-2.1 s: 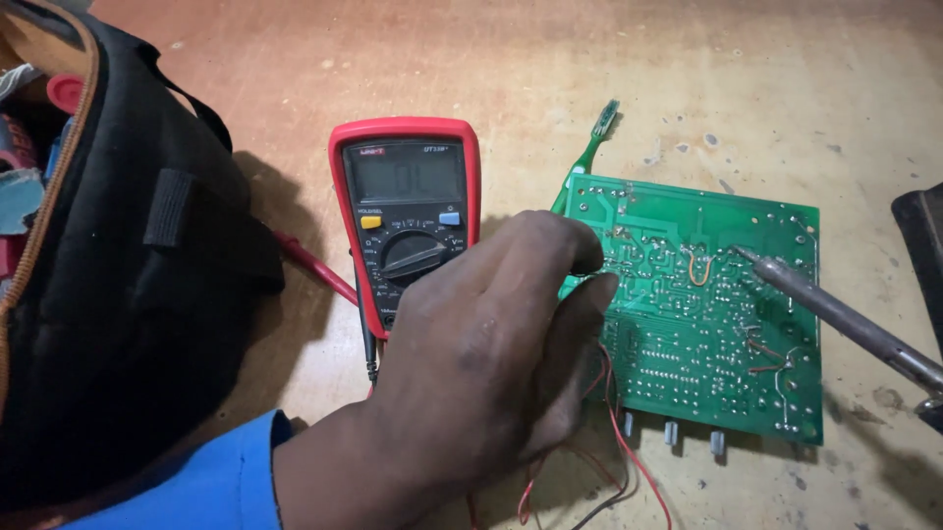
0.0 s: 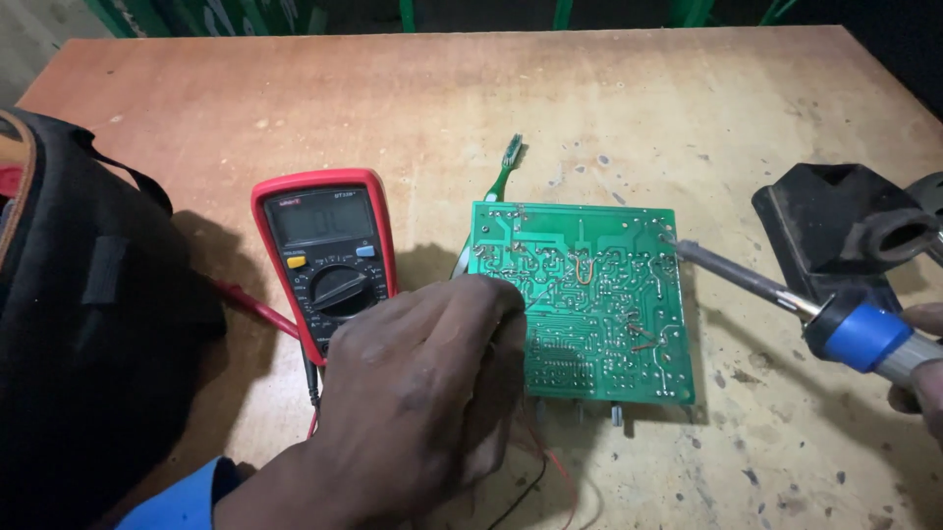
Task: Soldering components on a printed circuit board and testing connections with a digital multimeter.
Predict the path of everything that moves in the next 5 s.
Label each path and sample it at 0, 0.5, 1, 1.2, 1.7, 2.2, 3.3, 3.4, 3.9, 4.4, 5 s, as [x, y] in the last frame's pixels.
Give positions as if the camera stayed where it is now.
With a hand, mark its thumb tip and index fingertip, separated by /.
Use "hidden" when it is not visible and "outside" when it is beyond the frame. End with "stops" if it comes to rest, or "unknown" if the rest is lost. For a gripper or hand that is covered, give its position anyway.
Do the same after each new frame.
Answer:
blue and grey soldering iron: hidden hidden [878, 316] outside outside [931, 299] [913, 299] stops
black multimeter probe: [309, 368] [309, 368] [309, 368] [309, 368] [309, 368] [309, 368] hidden hidden hidden [321, 410] [310, 439]
left hand: [516, 335]/[502, 339] [504, 342]/[507, 331] [606, 480]/[622, 415] outside/[712, 480] [835, 505]/[804, 369] [795, 496]/[820, 320] [333, 338]/[304, 330] [278, 334]/[248, 337] [306, 378]/[311, 340] [305, 403]/[313, 368] [285, 451]/[311, 392]

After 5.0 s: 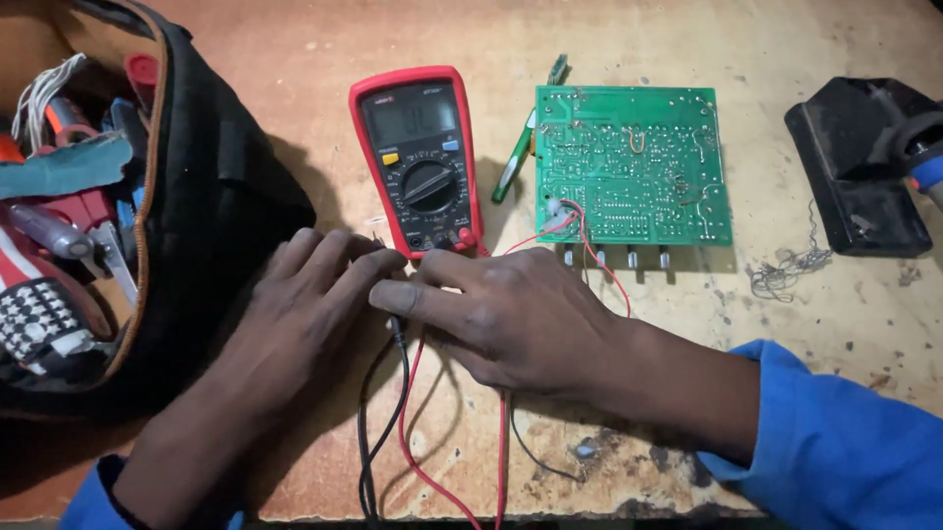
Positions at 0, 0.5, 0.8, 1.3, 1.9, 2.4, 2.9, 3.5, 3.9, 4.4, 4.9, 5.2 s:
black multimeter probe: [393, 309] [400, 320] [576, 351] [834, 275] [738, 171] [727, 159] [707, 159] stops
red multimeter probe: [327, 211] [327, 211] [327, 211] [538, 238] [554, 179] [569, 183] [573, 194] stops
left hand: [380, 308]/[397, 262] [381, 310]/[398, 236] [342, 295]/[359, 256] [577, 237]/[587, 215] [583, 195]/[606, 151] [597, 195]/[610, 132] [604, 201]/[607, 154] [600, 203]/[605, 160] [595, 209]/[600, 169] stops
right hand: [411, 326]/[370, 288] [427, 317]/[387, 310] [556, 312]/[541, 287] [743, 235]/[711, 205] [700, 169]/[701, 131] [688, 157]/[692, 126] [667, 166]/[663, 126] [665, 169]/[656, 124] stops

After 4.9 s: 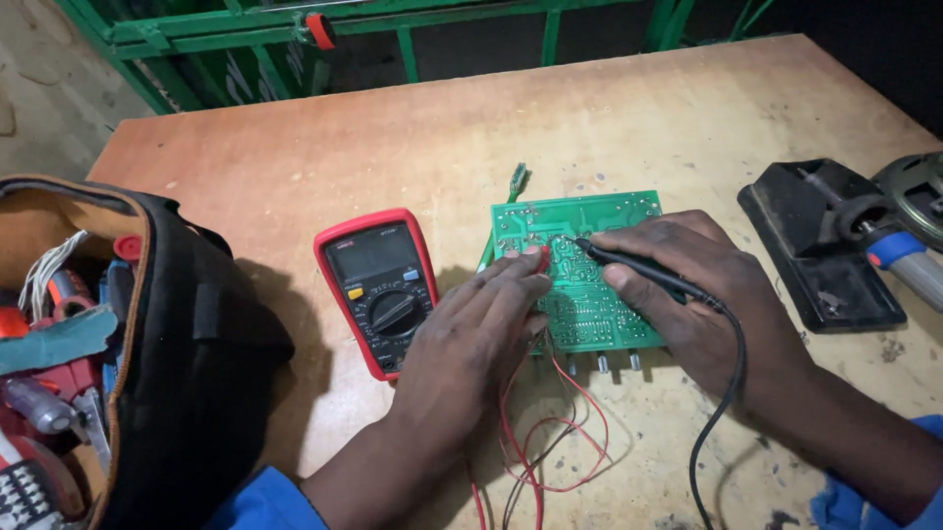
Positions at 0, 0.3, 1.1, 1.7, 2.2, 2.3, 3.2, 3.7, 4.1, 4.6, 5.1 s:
black multimeter probe: [644, 268] [642, 268] [640, 268] [649, 273] [638, 292] [636, 294] [633, 299] [642, 246] [735, 226] [729, 242] [724, 241]
red multimeter probe: [530, 297] [529, 301] [530, 301] [518, 314] stops
left hand: [545, 324]/[549, 286] [543, 325]/[547, 286] [547, 328]/[549, 280] [540, 341]/[534, 288] [533, 346]/[531, 287] stops
right hand: [611, 279]/[593, 239] [608, 280]/[591, 241] [607, 280]/[590, 241] [614, 278]/[602, 245] [602, 295]/[592, 263] [603, 298]/[593, 263] [599, 306]/[582, 270] [638, 266]/[615, 237] [679, 227]/[678, 205] [670, 237]/[667, 227] [665, 243]/[662, 230]

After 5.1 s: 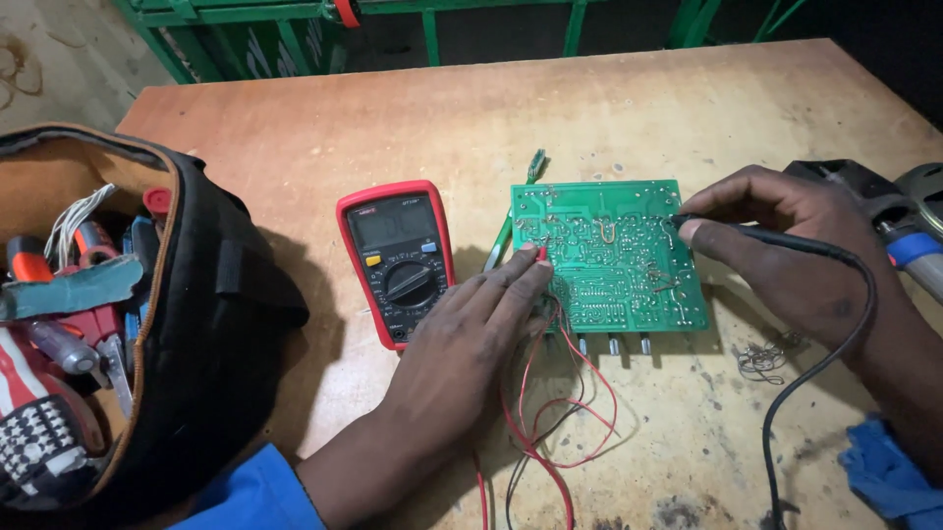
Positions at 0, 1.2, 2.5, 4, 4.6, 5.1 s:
red multimeter probe: [529, 297] [528, 297] [529, 297] [523, 340] stops
left hand: [546, 329]/[550, 266] [545, 329]/[549, 265] [541, 327]/[547, 265] [536, 347]/[544, 316] [551, 346]/[553, 329] [545, 330]/[546, 323]

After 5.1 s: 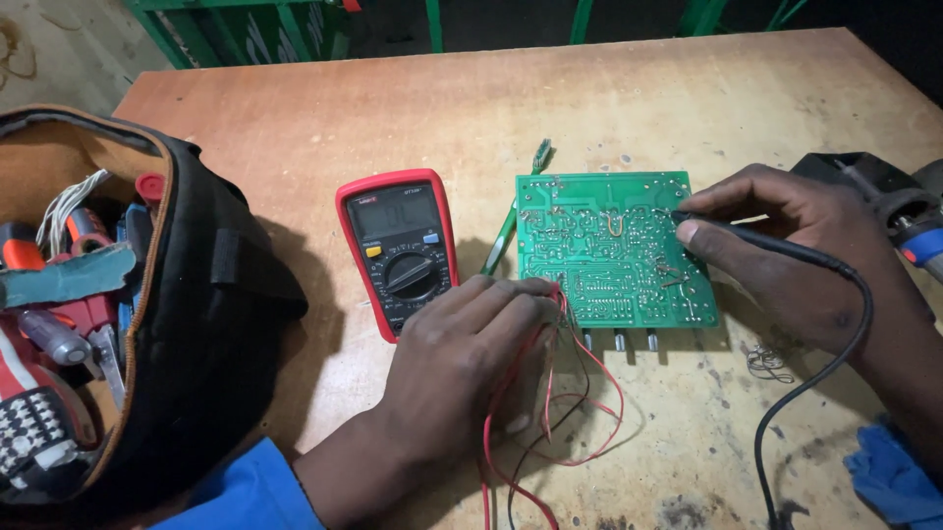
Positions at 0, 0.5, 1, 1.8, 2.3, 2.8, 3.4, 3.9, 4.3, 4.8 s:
black multimeter probe: [748, 234] [748, 234] [745, 235] [823, 226] [821, 229] [823, 226] [828, 235] [815, 246] [814, 247] [821, 239]
left hand: [549, 326]/[551, 318] [544, 379]/[549, 323] [544, 390]/[549, 324] [546, 358]/[546, 321] [544, 400]/[546, 323] [541, 384]/[547, 323] [555, 372]/[549, 322] [554, 369]/[555, 321] [569, 337]/[571, 311] [565, 343]/[571, 328]
right hand: [684, 228]/[679, 217] [684, 226]/[679, 217] [687, 232]/[680, 217] [722, 235]/[716, 233] [724, 231]/[711, 236] [730, 224]/[723, 238] [734, 246]/[727, 252] [725, 262]/[713, 271] [725, 262]/[709, 264] [726, 253]/[721, 250]

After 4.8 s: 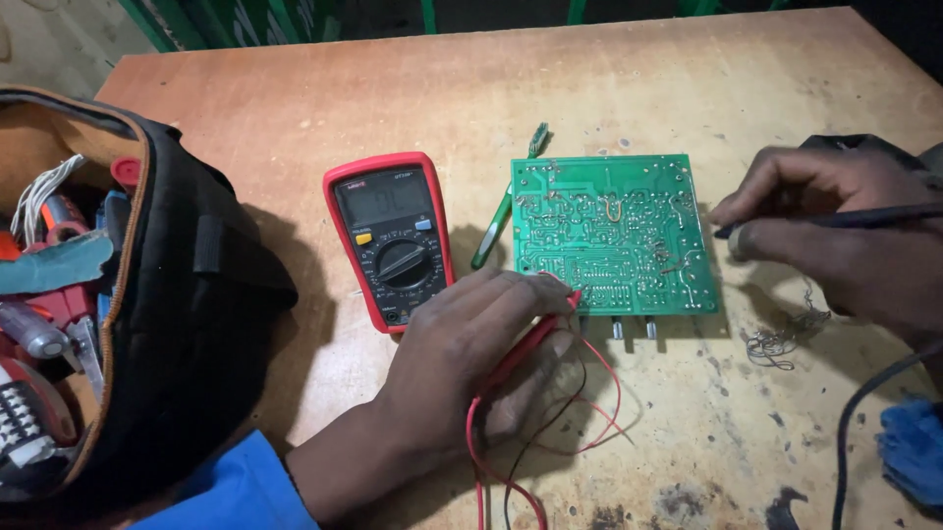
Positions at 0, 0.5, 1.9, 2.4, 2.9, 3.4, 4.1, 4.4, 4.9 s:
black multimeter probe: [825, 222] [764, 274] [740, 279] [748, 244] [743, 233] stops
red multimeter probe: [530, 340] [541, 353] [548, 348] stops
left hand: [561, 332]/[568, 316] [578, 348]/[580, 325] [581, 356]/[584, 330] [580, 355]/[588, 323] stops
right hand: [726, 238]/[721, 236] [684, 296]/[670, 281] [676, 310]/[654, 290] [671, 269]/[654, 248] [675, 240]/[667, 213] [673, 241]/[667, 217] [674, 245]/[671, 207] stops

